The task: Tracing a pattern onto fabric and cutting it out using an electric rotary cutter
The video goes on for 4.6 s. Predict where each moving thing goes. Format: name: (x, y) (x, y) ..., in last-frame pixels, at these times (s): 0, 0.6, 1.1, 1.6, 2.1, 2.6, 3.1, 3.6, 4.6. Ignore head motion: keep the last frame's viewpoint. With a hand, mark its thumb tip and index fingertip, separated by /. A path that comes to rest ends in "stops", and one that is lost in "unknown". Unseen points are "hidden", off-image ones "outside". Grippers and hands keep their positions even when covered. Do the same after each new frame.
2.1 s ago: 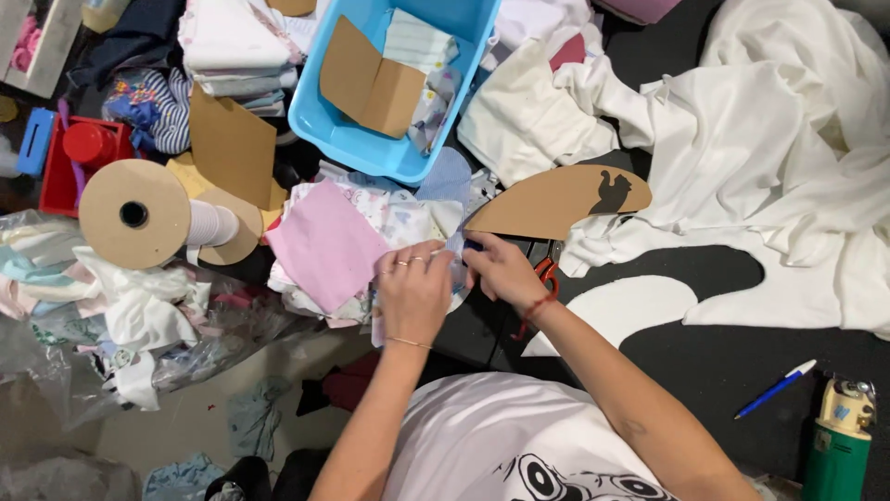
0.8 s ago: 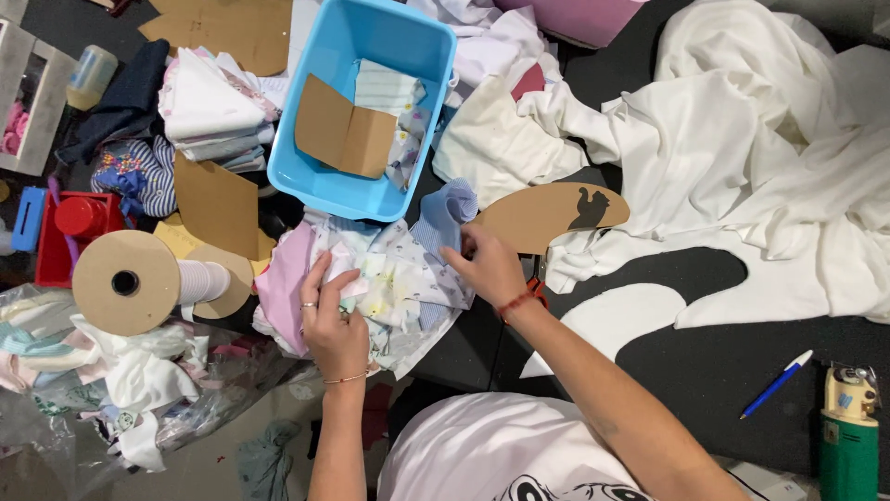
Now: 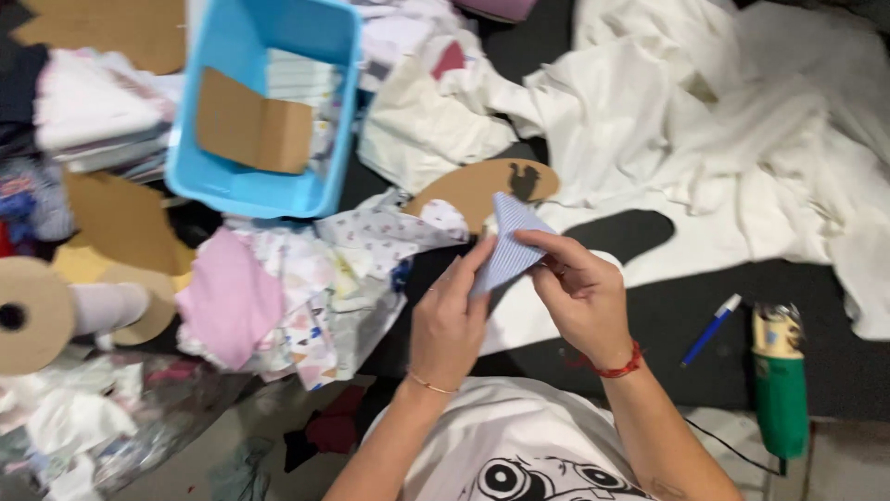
blue striped fabric piece: (509, 244) (572, 316) (546, 303) (550, 304) (576, 293) (494, 339) hidden hidden hidden
curved white fabric piece: (517, 317) (517, 317) (526, 321) (533, 323) (539, 326) (455, 370) outside (88, 117) (88, 117)
left hand: (484, 290)/(492, 238) (527, 326)/(517, 315) (500, 341)/(488, 335) (515, 336)/(514, 306) (519, 324)/(530, 307) (426, 395)/(438, 336) outside (153, 167)/(134, 119) (493, 355)/(510, 370)
right hand: (530, 268)/(521, 229) (611, 293)/(612, 268) (583, 275)/(581, 256) (588, 287)/(593, 274) (598, 410)/(595, 391) (480, 360)/(476, 338) (509, 310)/(506, 268) (563, 318)/(565, 283) (627, 468)/(638, 448)

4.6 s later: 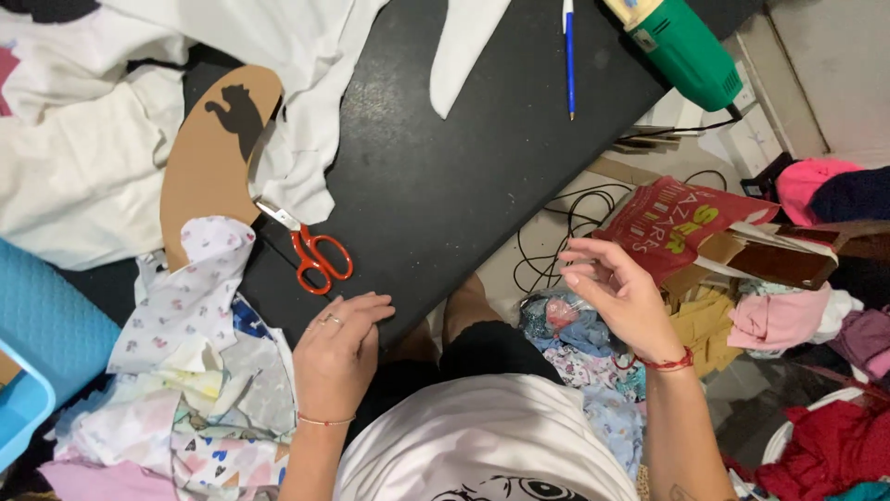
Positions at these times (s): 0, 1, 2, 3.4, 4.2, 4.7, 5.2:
green electric rotary cutter: (674, 39) (670, 6) outside (574, 29) (490, 138) (409, 147) (459, 129)
large white fabric: (299, 56) (299, 56) outside outside outside outside outside
white fabric scrap strip: hidden hidden hidden (417, 258) (376, 264) (396, 272) outside
left hand: (362, 315)/(387, 314) (385, 84)/(382, 71) (353, 87)/(364, 109) (441, 302)/(425, 303) (422, 325)/(398, 317) (440, 342)/(447, 334) outside
right hand: (570, 278)/(568, 247) (658, 47)/outside outside (568, 69)/(577, 26) (503, 160)/(485, 126) (431, 166)/(408, 130) (479, 142)/(462, 99)

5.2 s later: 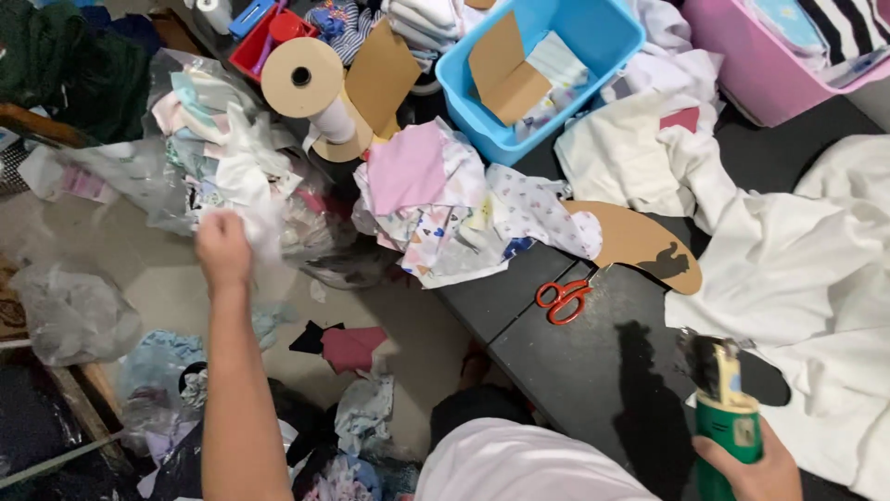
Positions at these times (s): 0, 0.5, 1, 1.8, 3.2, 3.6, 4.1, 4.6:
green electric rotary cutter: (726, 422) outside outside outside stops
large white fabric: (807, 292) (807, 292) outside outside outside outside (824, 366) (888, 339)
left hand: (228, 216)/(234, 228) (590, 303)/(606, 293) (682, 322)/(653, 289) (802, 230)/(811, 245) outside/(869, 213) (658, 310)/(642, 294) (633, 405)/(623, 393) (635, 438)/(646, 414)
right hand: (699, 434)/(722, 418) outside outside outside outside outside outside outside

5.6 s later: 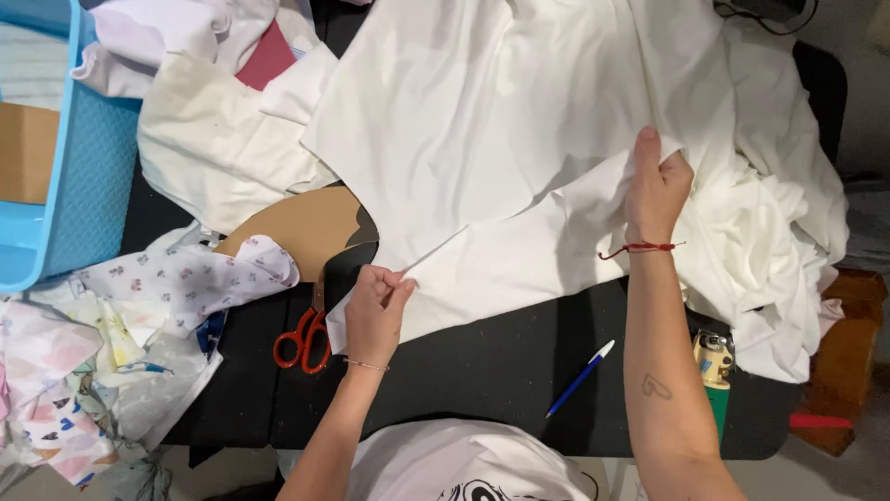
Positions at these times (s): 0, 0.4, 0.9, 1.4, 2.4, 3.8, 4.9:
blue pen with white cap: (580, 379) (580, 379) (580, 379) (580, 379) (580, 379) (580, 379) (616, 371)
curved cardboard template: (303, 225) (303, 225) (303, 225) (303, 225) (303, 225) (303, 225) (57, 146)
large white fabric: (563, 160) (567, 171) (585, 178) (576, 179) (586, 184) (587, 164) (587, 164)
left hand: (413, 281)/(397, 286) (390, 342)/(381, 337) (386, 344)/(367, 339) (395, 352)/(381, 340) (408, 342)/(415, 336) (465, 339)/(445, 286) (57, 349)/(27, 350)
right hand: (652, 143)/(636, 166) (614, 258)/(620, 267) (618, 291)/(620, 304) (594, 288)/(599, 286) (602, 297)/(610, 301) (553, 308)/(575, 281) (612, 389)/(597, 378)

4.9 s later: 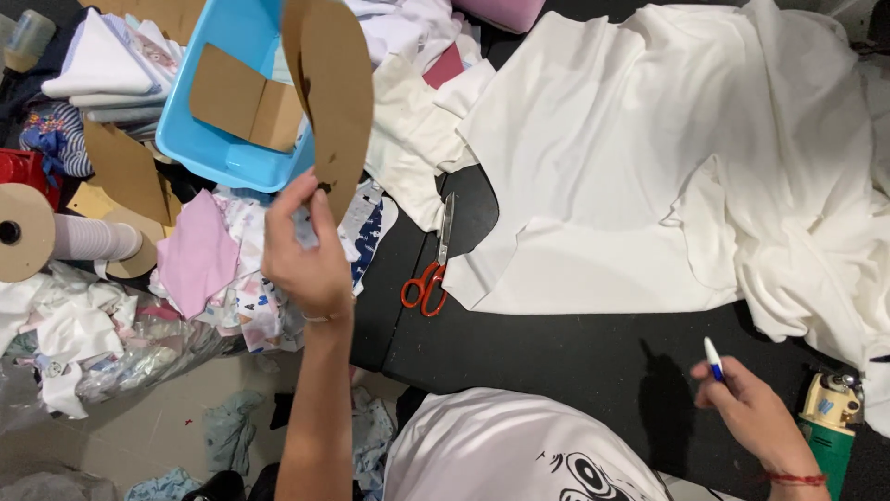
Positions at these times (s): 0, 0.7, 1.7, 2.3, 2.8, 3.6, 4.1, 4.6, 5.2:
blue pen with white cap: (716, 367) (708, 304) (689, 257) (659, 303) (696, 286) (693, 295) (691, 291) (771, 316) (571, 239)
curved cardboard template: (331, 95) (608, 285) (595, 264) (573, 234) (611, 270) (614, 266) (618, 263) stops
large white fabric: (674, 167) (674, 167) (674, 167) (674, 167) (674, 167) (674, 167) (674, 167) (693, 174) (700, 180)
left hand: (330, 196)/(323, 187) (546, 320)/(552, 318) (530, 314)/(535, 289) (617, 277)/(599, 261) (543, 261)/(546, 243) (537, 252)/(550, 257) (586, 279)/(597, 269) (640, 301)/(658, 280) (590, 303)/(600, 274)
right hand: (709, 387)/(693, 377) (681, 286)/(695, 297) (661, 258)/(679, 253) (628, 305)/(638, 303) (668, 296)/(681, 280) (676, 296)/(679, 284) (672, 297)/(682, 286) (752, 297)/(739, 298) (556, 245)/(555, 238)

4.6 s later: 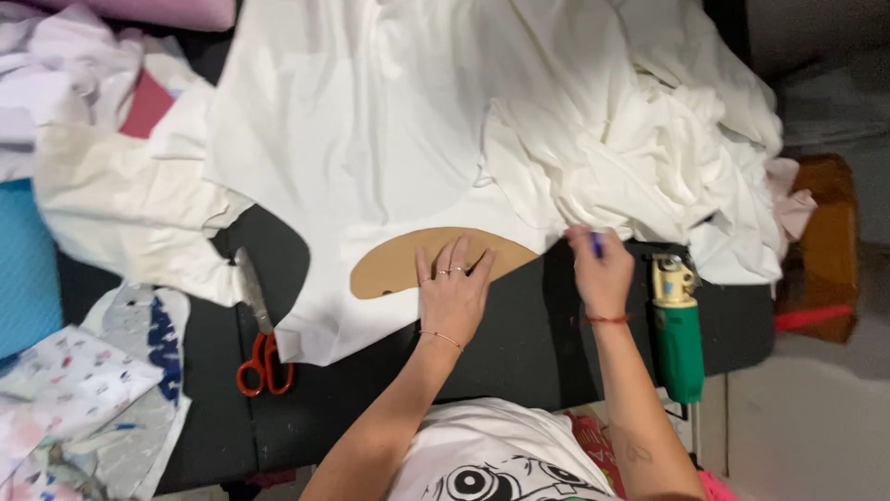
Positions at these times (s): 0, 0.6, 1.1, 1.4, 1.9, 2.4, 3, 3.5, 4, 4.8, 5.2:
green electric rotary cutter: (677, 327) (677, 327) (677, 327) (677, 327) (677, 327) (677, 327) (677, 327) (681, 326) (672, 349) (605, 277) (585, 254)
blue pen with white cap: (595, 244) (377, 258) (492, 233) (582, 264) (414, 294) (406, 300) (525, 302) (586, 328) stops
curved cardboard template: (438, 253) (430, 266) (430, 266) (430, 266) (430, 266) (430, 266) (430, 266) (242, 224) (205, 249) stops
left hand: (485, 277)/(490, 252) (442, 297)/(440, 264) (456, 291)/(447, 254) (463, 293)/(451, 253) (372, 269)/(378, 273) (376, 277)/(377, 272) (381, 277)/(381, 250) (224, 301)/(214, 299) (481, 315)/(481, 287) (527, 293)/(529, 266) (523, 293)/(526, 272)
right hand: (575, 233)/(566, 236) (367, 273)/(364, 264) (475, 234)/(478, 226) (557, 258)/(558, 254) (403, 293)/(395, 285) (394, 303)/(386, 297) (507, 303)/(502, 303) (652, 348)/(709, 328) (662, 362)/(650, 340) (590, 313)/(601, 275) (580, 292)/(584, 249)

